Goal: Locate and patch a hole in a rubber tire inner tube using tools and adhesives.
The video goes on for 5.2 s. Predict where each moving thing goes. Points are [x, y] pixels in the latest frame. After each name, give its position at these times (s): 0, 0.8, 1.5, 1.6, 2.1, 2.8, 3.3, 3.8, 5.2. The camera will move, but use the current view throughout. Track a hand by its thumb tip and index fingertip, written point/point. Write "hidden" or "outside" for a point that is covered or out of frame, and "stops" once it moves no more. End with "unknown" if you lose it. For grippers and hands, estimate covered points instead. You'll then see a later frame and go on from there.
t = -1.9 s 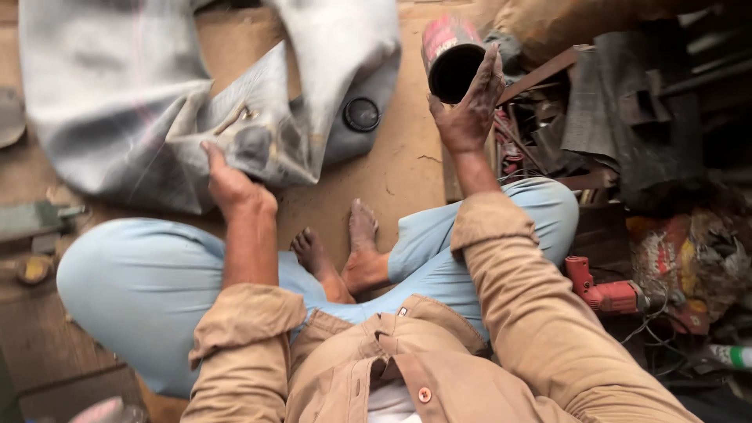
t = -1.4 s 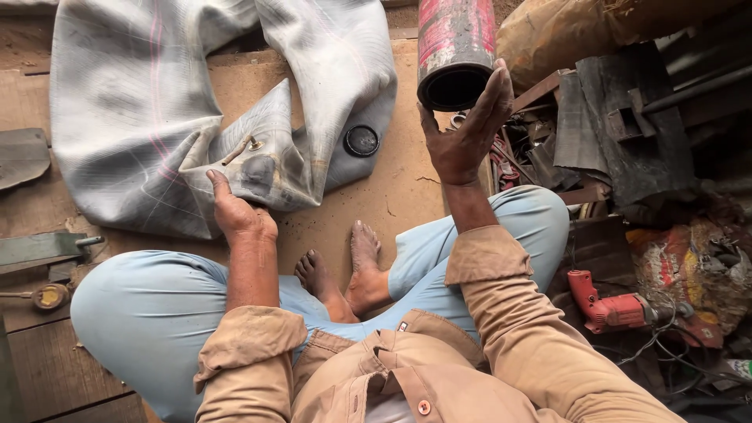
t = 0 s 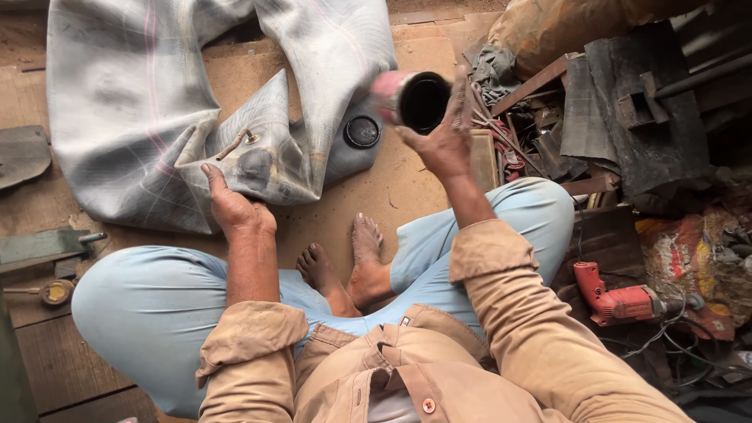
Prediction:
red adhesive can: [414, 100] [418, 118] [391, 144] [370, 166] [384, 92] [482, 40] [491, 38] [410, 151] [412, 154]
right hand: [406, 121]/[479, 67] [397, 149]/[452, 82] [384, 181]/[412, 103] [384, 182]/[411, 103] [373, 137]/[422, 91] [434, 76]/[550, 41] [436, 79]/[566, 44] [406, 158]/[447, 110] [414, 118]/[421, 152]

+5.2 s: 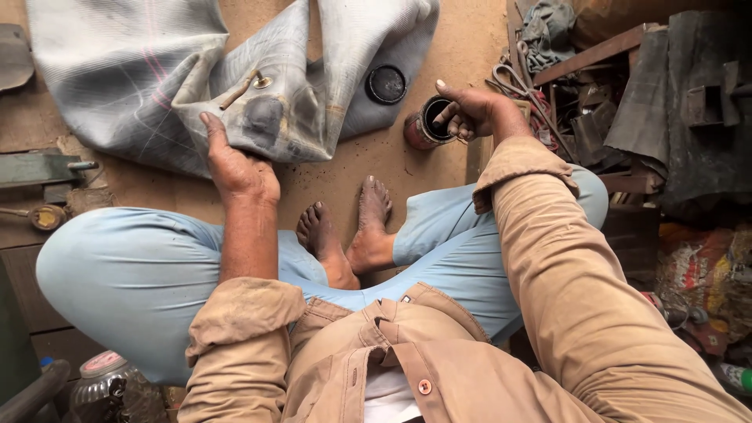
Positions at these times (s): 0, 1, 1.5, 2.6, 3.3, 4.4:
gray rubber inner tube: [235, 68] [228, 90] [229, 90] [229, 91] [241, 72] [250, 84]
left hand: [199, 116]/[218, 100] [218, 144]/[239, 135] [221, 141]/[244, 137] [217, 138]/[244, 133] [217, 123]/[242, 115] [271, 150]/[267, 149]
right hand: [438, 84]/[440, 124] [307, 175]/[255, 137] [299, 167]/[253, 142] [313, 161]/[278, 139] [438, 128]/[444, 126] [396, 119]/[380, 106]

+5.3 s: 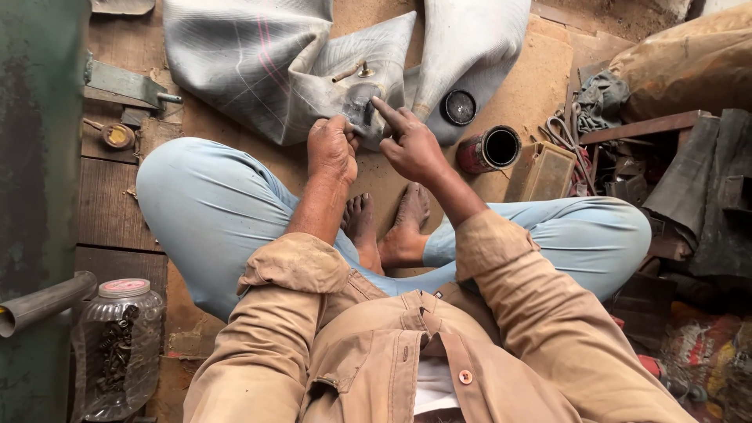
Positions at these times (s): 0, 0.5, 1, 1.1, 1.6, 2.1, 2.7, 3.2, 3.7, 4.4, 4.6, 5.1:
gray rubber inner tube: [341, 59] [346, 60] [351, 61] [347, 59] [342, 57] [353, 49] [348, 46] [345, 59] stops
left hand: [346, 122]/[342, 122] [350, 125]/[347, 124] [352, 126]/[349, 124] [351, 126]/[349, 124] [342, 124]/[334, 122] [343, 123]/[336, 115] [338, 122]/[332, 118] [325, 94]/[343, 94] [329, 97]/[346, 100] stops
right hand: [388, 149]/[369, 106] [381, 153]/[359, 107] [378, 146]/[358, 109] [378, 143]/[363, 114] [508, 130]/[506, 122] [487, 170]/[501, 175] [495, 148]/[497, 153] [462, 117]/[434, 107] [387, 145]/[360, 95] [387, 140]/[360, 106] [390, 131]/[370, 107] [384, 139]/[359, 103]

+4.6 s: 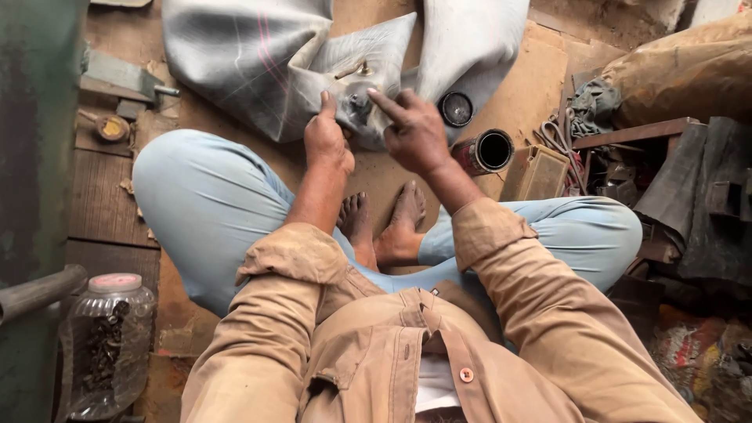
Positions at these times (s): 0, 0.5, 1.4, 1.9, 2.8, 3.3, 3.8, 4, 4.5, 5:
round can lid: [455, 109] [455, 109] [455, 109] [455, 109] [455, 109] [455, 109] [455, 109] [455, 109] [470, 87] [533, 58]
gray rubber inner tube: [341, 58] [344, 60] [342, 60] [343, 60] [344, 59] [343, 61] [344, 59] [345, 57] [368, 7] [368, 7]
left hand: [325, 94]/[345, 105] [325, 97]/[344, 102] [321, 92]/[340, 99] [325, 94]/[341, 99] [320, 94]/[336, 102] [321, 94]/[338, 102] [320, 95]/[337, 100] [321, 95]/[337, 97] [396, 121]/[391, 137] [466, 147]/[442, 135]
right hand: [389, 128]/[369, 103] [383, 136]/[359, 98] [381, 134]/[367, 101] [368, 131]/[355, 118] [382, 141]/[367, 110] [388, 132]/[368, 107] [403, 118]/[394, 106] [433, 116]/[416, 90] [466, 98]/[488, 75] [509, 78]/[538, 58]

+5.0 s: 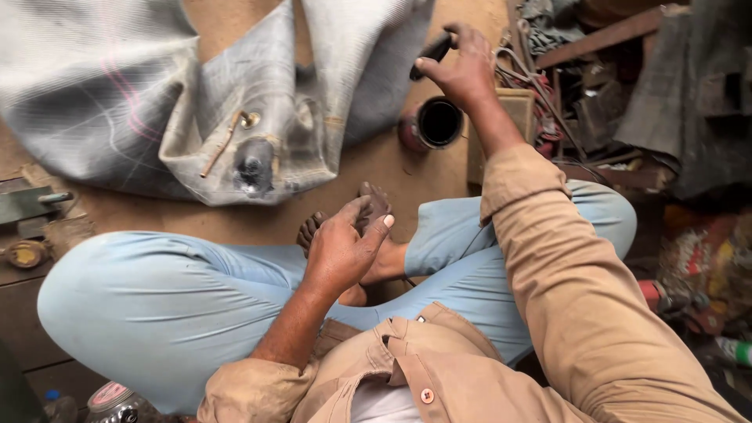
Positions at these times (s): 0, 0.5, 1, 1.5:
round can lid: [431, 55] [433, 121] [446, 128] [507, 156]
left hand: [389, 219]/[365, 198] [425, 230]/[400, 197] [424, 229]/[395, 197] [459, 271]/[435, 206]
right hand: [418, 74]/[442, 35] [417, 147]/[457, 106] [396, 146]/[433, 87] [447, 54]/[503, 12]

